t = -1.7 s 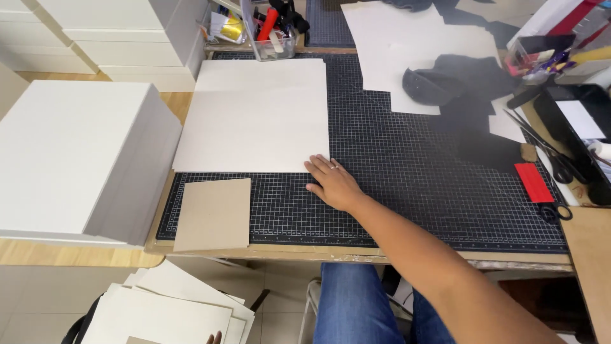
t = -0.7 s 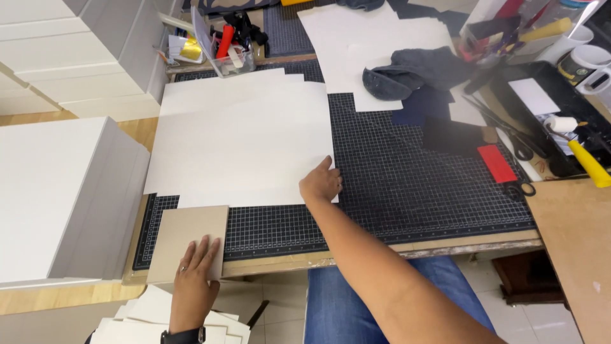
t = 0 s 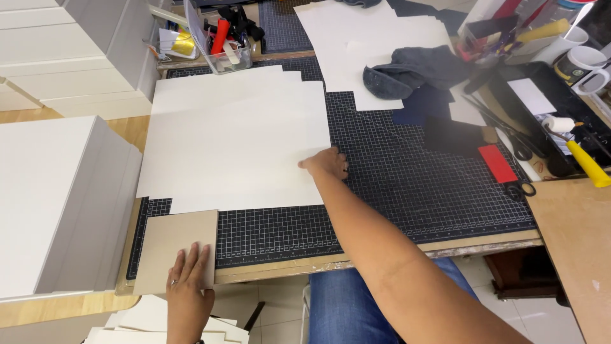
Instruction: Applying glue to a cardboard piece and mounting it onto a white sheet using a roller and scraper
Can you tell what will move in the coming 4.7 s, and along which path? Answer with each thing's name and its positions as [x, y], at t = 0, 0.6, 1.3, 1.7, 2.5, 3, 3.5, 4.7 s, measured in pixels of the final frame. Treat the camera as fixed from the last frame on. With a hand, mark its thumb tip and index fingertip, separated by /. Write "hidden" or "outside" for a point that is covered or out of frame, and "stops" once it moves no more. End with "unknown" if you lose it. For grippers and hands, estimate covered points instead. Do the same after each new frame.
large white paper sheet: [250, 144] [252, 143] [258, 144] [225, 146] [385, 178] [376, 179] [359, 167] [359, 167]
square brown cardboard piece: [177, 251] [189, 241] [189, 241] [189, 241] [184, 250] [152, 227] [512, 217] outside
left hand: [201, 292]/[207, 248] [273, 212]/[256, 181] [187, 168]/[177, 169] [148, 183]/[142, 215] [221, 283]/[199, 251] [149, 260]/[140, 246] [528, 288]/[544, 273] [564, 286]/[610, 247]
right hand: [299, 165]/[335, 153] [303, 147]/[325, 134] [322, 157]/[335, 150] [331, 161]/[337, 163] [457, 197]/[468, 176] [451, 196]/[456, 173] [497, 247]/[498, 234] [583, 173]/[586, 151]

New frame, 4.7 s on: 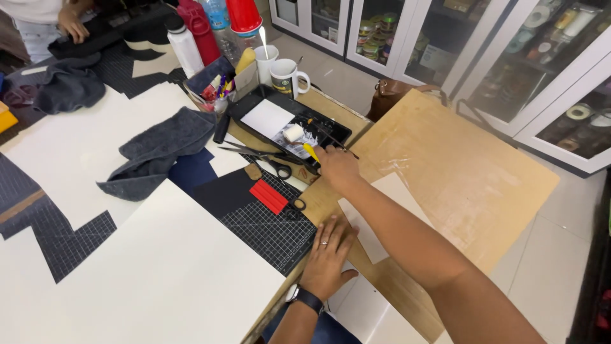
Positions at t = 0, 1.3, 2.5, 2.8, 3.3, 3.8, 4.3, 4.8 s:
glue roller with yellow handle: [307, 147] [318, 138] [336, 134] [420, 197] [416, 208] [421, 201] [417, 207] [406, 216]
left hand: [358, 274]/[357, 228] [350, 257]/[352, 218] [350, 261]/[354, 220] [350, 262]/[354, 220] [349, 258]/[343, 219] [346, 258]/[339, 218] stops
right hand: [325, 165]/[316, 147] [322, 139]/[317, 135] [347, 143]/[344, 127] [434, 212]/[429, 197] [427, 222]/[420, 209] [434, 214]/[426, 203] [432, 220]/[421, 209] [418, 231]/[414, 222]

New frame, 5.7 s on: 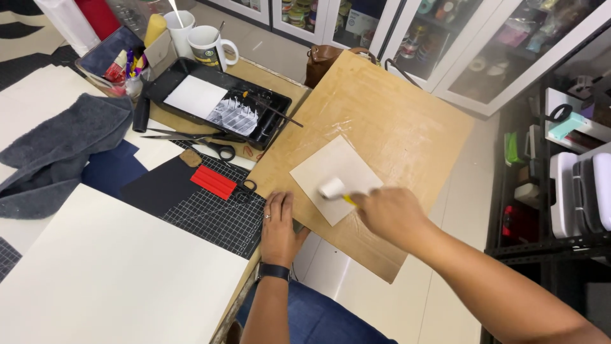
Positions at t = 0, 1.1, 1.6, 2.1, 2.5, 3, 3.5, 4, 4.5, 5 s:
glue roller with yellow handle: [348, 199] [320, 186] [321, 191] [374, 217] [327, 168] [318, 179] [314, 183] [401, 177] [381, 178] [383, 181]
right hand: [361, 212]/[360, 206] [332, 199]/[328, 190] [333, 204]/[335, 199] [390, 232]/[387, 220] [338, 184]/[333, 171] [331, 195]/[326, 185] [328, 198]/[323, 187] [423, 182]/[408, 175] [404, 172]/[387, 174] [404, 179]/[389, 177]

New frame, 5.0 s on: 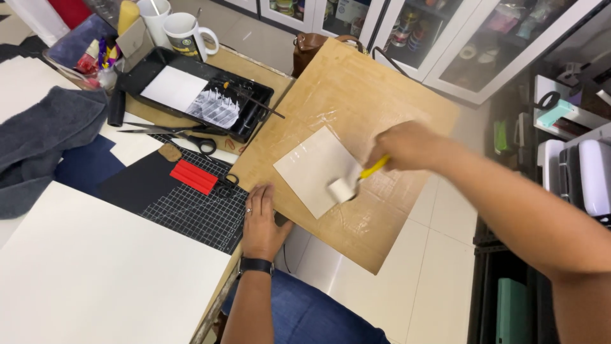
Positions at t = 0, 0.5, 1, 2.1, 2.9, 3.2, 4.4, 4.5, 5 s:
glue roller with yellow handle: [366, 173] [330, 177] [338, 145] [314, 128] [305, 134] [350, 104] [358, 194] [338, 171] [343, 202]
right hand: [387, 170]/[372, 168] [350, 174]/[333, 173] [360, 142]/[342, 139] [337, 121]/[321, 119] [329, 129]/[312, 124] [370, 108]/[358, 98] [375, 209]/[371, 195] [351, 185]/[347, 170] [363, 214]/[356, 199]

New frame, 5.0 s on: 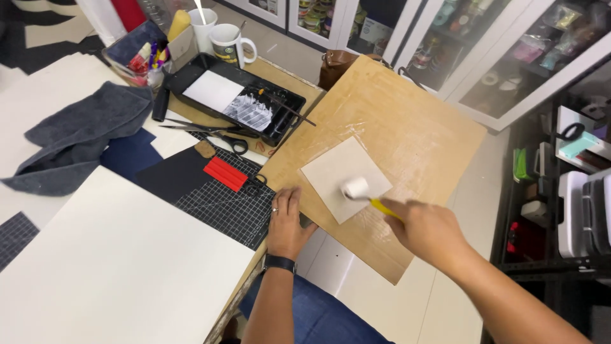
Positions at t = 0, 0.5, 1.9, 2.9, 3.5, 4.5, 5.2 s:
square brown cardboard piece: [346, 179] [346, 179] [346, 179] [345, 171] [347, 157] [190, 253] [112, 292]
glue roller with yellow handle: [376, 204] [375, 225] [262, 125] [269, 125] stops
left hand: [317, 225]/[299, 189] [317, 224]/[298, 188] [315, 224]/[296, 192] [321, 208]/[298, 190] [326, 189]/[308, 164] [159, 311]/[132, 295] outside
right hand: [390, 220]/[383, 206] [386, 239]/[378, 222] [262, 146]/[267, 126] [394, 166]/[389, 168] [374, 171]/[379, 151] [231, 244]/[225, 228] [143, 272]/[142, 260]

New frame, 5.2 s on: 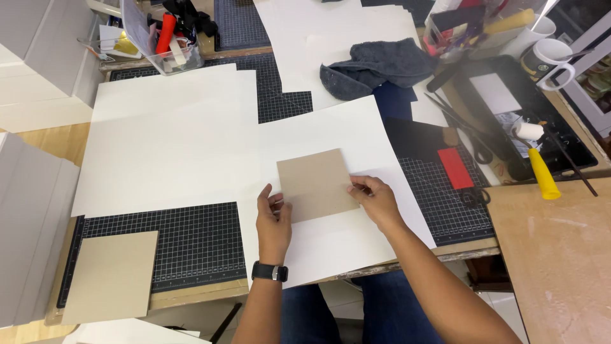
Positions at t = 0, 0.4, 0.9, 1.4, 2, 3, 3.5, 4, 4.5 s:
left hand: [288, 205]/[269, 187] [290, 206]/[271, 189] [291, 210]/[275, 190] [294, 223]/[280, 199] [296, 224]/[282, 201] [296, 223]/[285, 201] [297, 221]/[287, 202] [314, 179]/[302, 159] [343, 244]/[324, 198]
right hand: [350, 190]/[352, 181] [350, 188]/[354, 181] [349, 189]/[354, 180] [366, 190]/[369, 175] [364, 201]/[364, 182] [365, 199]/[364, 183] [355, 209]/[355, 188] [319, 174]/[322, 153] [315, 179]/[318, 153]

